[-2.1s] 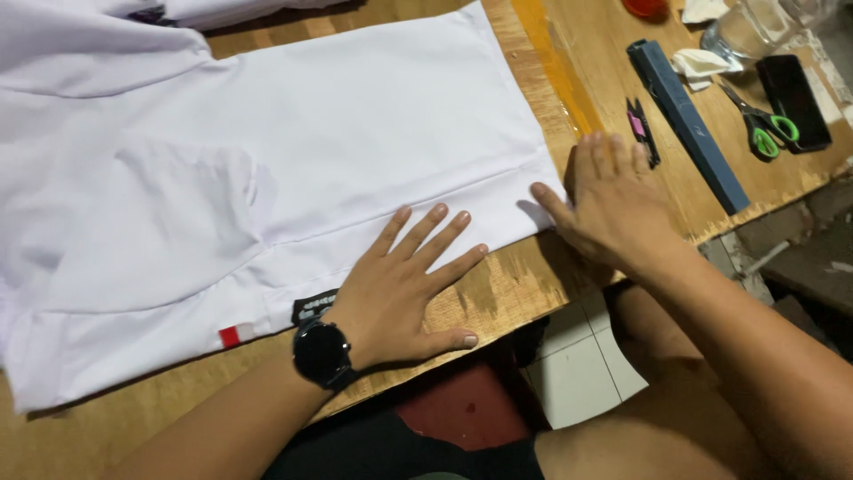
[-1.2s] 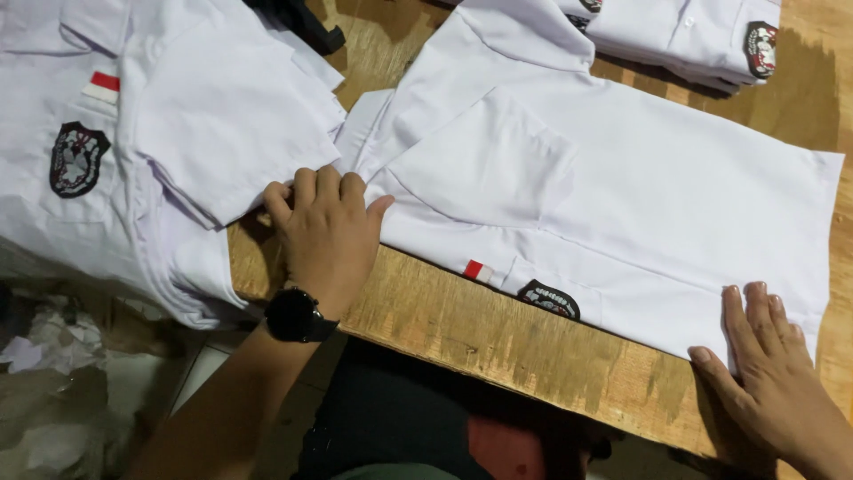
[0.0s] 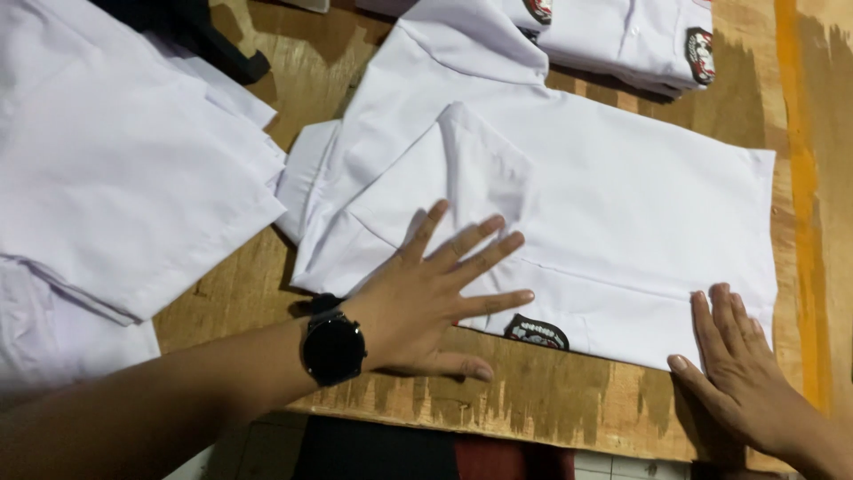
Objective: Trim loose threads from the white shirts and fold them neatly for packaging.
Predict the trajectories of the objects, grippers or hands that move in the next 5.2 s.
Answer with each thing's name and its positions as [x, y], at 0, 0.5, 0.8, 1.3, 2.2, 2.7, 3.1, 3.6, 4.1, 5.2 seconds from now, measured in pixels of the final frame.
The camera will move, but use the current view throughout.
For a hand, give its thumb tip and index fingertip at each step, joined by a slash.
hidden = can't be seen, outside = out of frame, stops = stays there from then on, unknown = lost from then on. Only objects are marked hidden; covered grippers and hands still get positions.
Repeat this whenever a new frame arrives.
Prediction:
white short-sleeved shirt: [533, 213] [508, 206] [498, 208] [485, 209] [526, 208] [550, 218] [537, 224] [557, 223] [561, 218] [551, 204]
left hand: [491, 382]/[535, 292] [385, 253]/[408, 163] [387, 271]/[399, 144] [392, 274]/[400, 142] [335, 248]/[304, 261] [333, 227]/[315, 215] [384, 273]/[374, 214] [408, 302]/[395, 229] [442, 262]/[447, 216] [440, 180]/[444, 89]
right hand: [679, 364]/[698, 290] [472, 263]/[467, 216] [350, 218]/[357, 202] [389, 182]/[408, 214] [454, 359]/[462, 272] [457, 368]/[464, 280] [452, 430]/[456, 388] outside outside/[358, 458] [500, 218]/[539, 183]

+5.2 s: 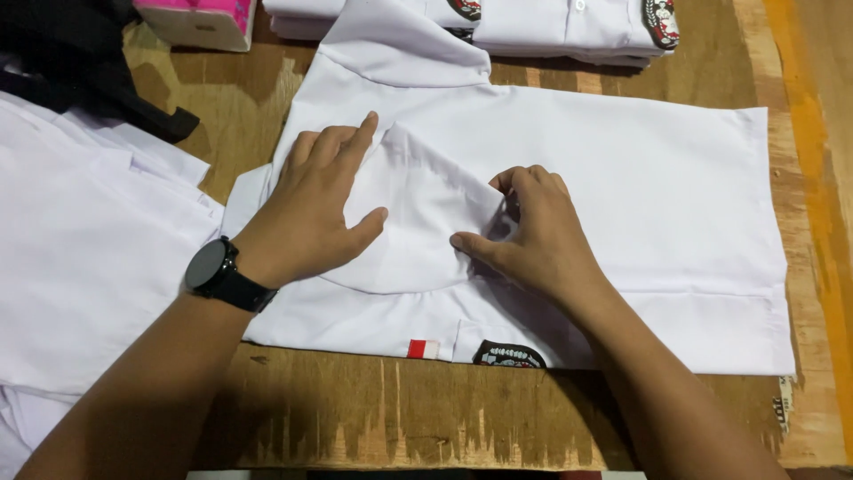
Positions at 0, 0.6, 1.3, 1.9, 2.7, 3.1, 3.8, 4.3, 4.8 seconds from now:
white short-sleeved shirt: [507, 220] [506, 220] [498, 216] [496, 216] [499, 217] [494, 216] [488, 218] [490, 215] [476, 226]
left hand: [382, 214]/[372, 117] [361, 212]/[367, 197] [310, 183]/[326, 174] [346, 221]/[336, 147] [436, 346]/[445, 220] [433, 351]/[464, 233] [446, 315]/[469, 231] [445, 317]/[465, 228] [362, 289]/[431, 225]
right hand: [456, 242]/[495, 197] [450, 268]/[478, 181] [491, 326]/[425, 277] [456, 290]/[482, 315] [462, 273]/[459, 273] [461, 286]/[459, 282] [446, 289]/[453, 282] [443, 296]/[446, 290] outside

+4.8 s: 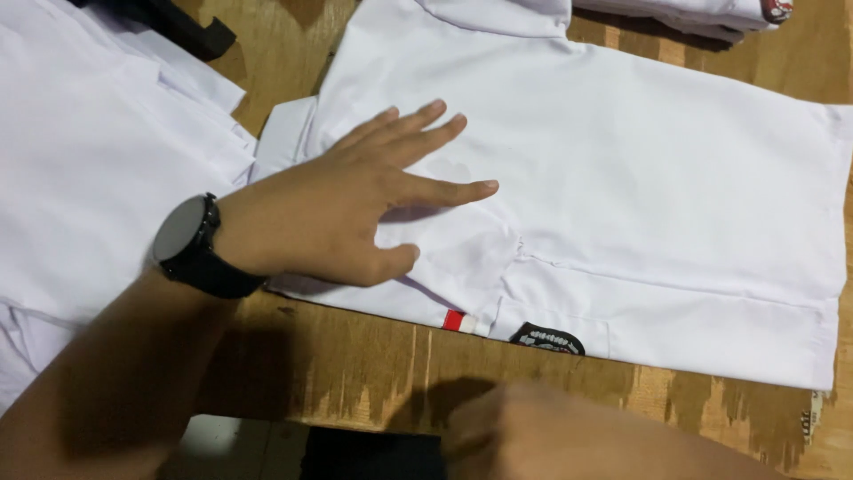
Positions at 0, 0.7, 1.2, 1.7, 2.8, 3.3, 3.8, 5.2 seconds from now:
white short-sleeved shirt: [546, 197] [507, 208] [521, 201] [533, 195] [530, 198] [528, 183] [527, 186] [539, 198]
left hand: [408, 250]/[495, 190] [394, 260]/[447, 195] [396, 258]/[454, 191] [477, 262]/[494, 167] [464, 212]/[453, 112] [452, 217]/[439, 99] [505, 137]/[487, 43] [375, 77]/[387, 53]
right hand: outside/[483, 477] [390, 280]/[395, 263] [386, 471]/[380, 447] [349, 470]/[342, 452] [478, 313]/[489, 298] [726, 174]/[768, 121] [791, 140]/[819, 89] [824, 192]/[838, 177]

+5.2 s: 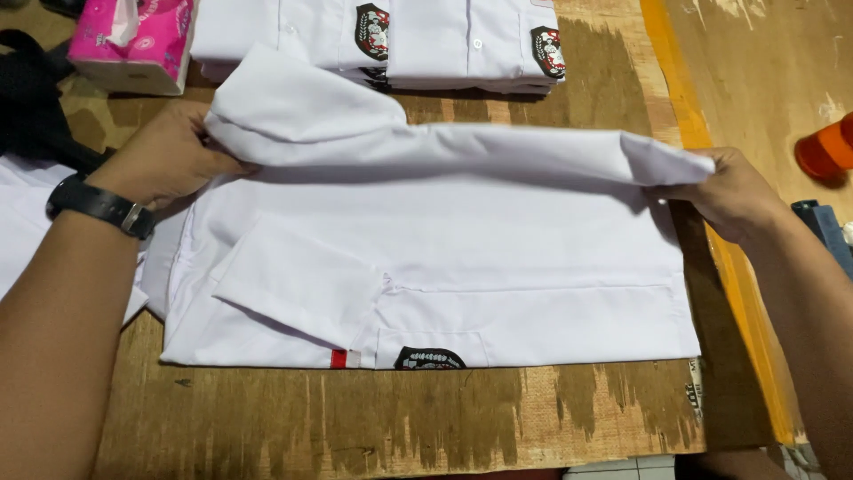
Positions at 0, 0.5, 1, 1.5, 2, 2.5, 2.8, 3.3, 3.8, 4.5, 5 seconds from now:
white short-sleeved shirt: [420, 240] [423, 269] [426, 273] [422, 275] [424, 273] [425, 271] [418, 276] [412, 274] [417, 270] [428, 270] [429, 271]
left hand: [254, 169]/[261, 149] [252, 235]/[237, 177] [247, 332]/[268, 290] [187, 254]/[244, 196] [217, 217]/[268, 189] [424, 276]/[407, 191] [242, 187]/[219, 149] [202, 200]/[229, 178] [201, 176]/[210, 170] [199, 164]/[192, 195] [213, 165]/[196, 196]
right hand: [655, 193]/[660, 179] [657, 257]/[659, 208] [654, 253]/[645, 243] [659, 270]/[648, 256] [672, 271]/[650, 225] [579, 239]/[597, 180] [589, 233]/[625, 179] [383, 302]/[373, 219] [370, 310]/[361, 236] stops

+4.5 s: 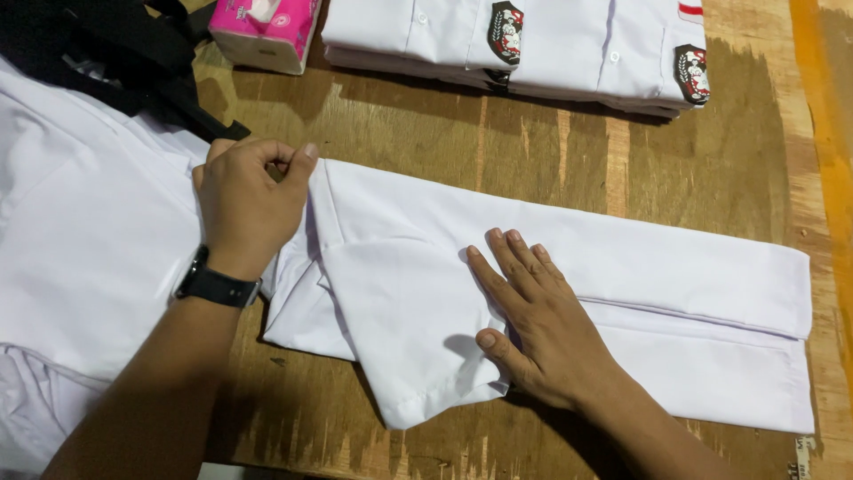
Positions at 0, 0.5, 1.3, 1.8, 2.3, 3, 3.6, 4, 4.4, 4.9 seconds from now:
white short-sleeved shirt: [533, 296] [533, 297] [513, 296] [511, 291] [522, 291] [529, 295] [532, 292] [533, 293] [529, 293] [535, 301]
left hand: [316, 149]/[302, 178] [327, 151]/[305, 180] [337, 166]/[323, 166] [339, 156]/[324, 167] [497, 232]/[500, 187] [424, 200]/[456, 176] [321, 135]/[335, 157] [320, 168]/[358, 165] [434, 283]/[451, 217] [390, 387]/[402, 350]
right hand: [476, 334]/[468, 252] [475, 333]/[469, 252] [773, 235]/[756, 250] [786, 224]/[798, 281] [720, 243]/[735, 217] [732, 267]/[800, 227] [737, 271]/[803, 231] [734, 271]/[803, 232] [732, 272]/[803, 230] [530, 377]/[506, 347]

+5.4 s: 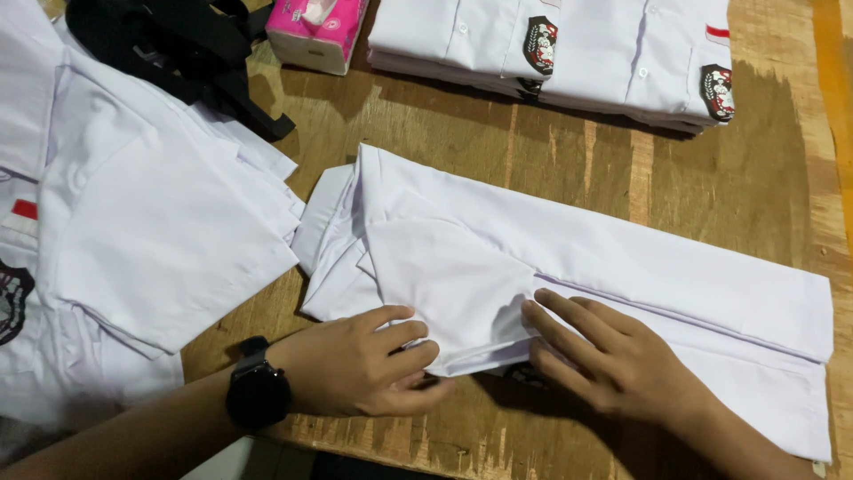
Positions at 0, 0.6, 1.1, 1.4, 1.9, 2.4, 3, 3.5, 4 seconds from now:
white short-sleeved shirt: [553, 296] [554, 298] [558, 293] [556, 296] [553, 294] [557, 299] [558, 297] [555, 303] [533, 294]
left hand: [417, 372]/[434, 387] [434, 215]/[421, 171] [420, 213]/[371, 136] [415, 235]/[403, 152] [456, 278]/[465, 215] [394, 171]/[360, 190] [392, 167]/[365, 166] [391, 164]/[360, 137] [385, 158]/[365, 137]
right hand: [544, 359]/[540, 351] [537, 266]/[561, 207] [523, 245]/[549, 203] [514, 253]/[537, 216] [494, 272]/[514, 212] [497, 272]/[516, 213] [497, 272]/[518, 213] [602, 243]/[606, 200] [837, 301]/[847, 347]

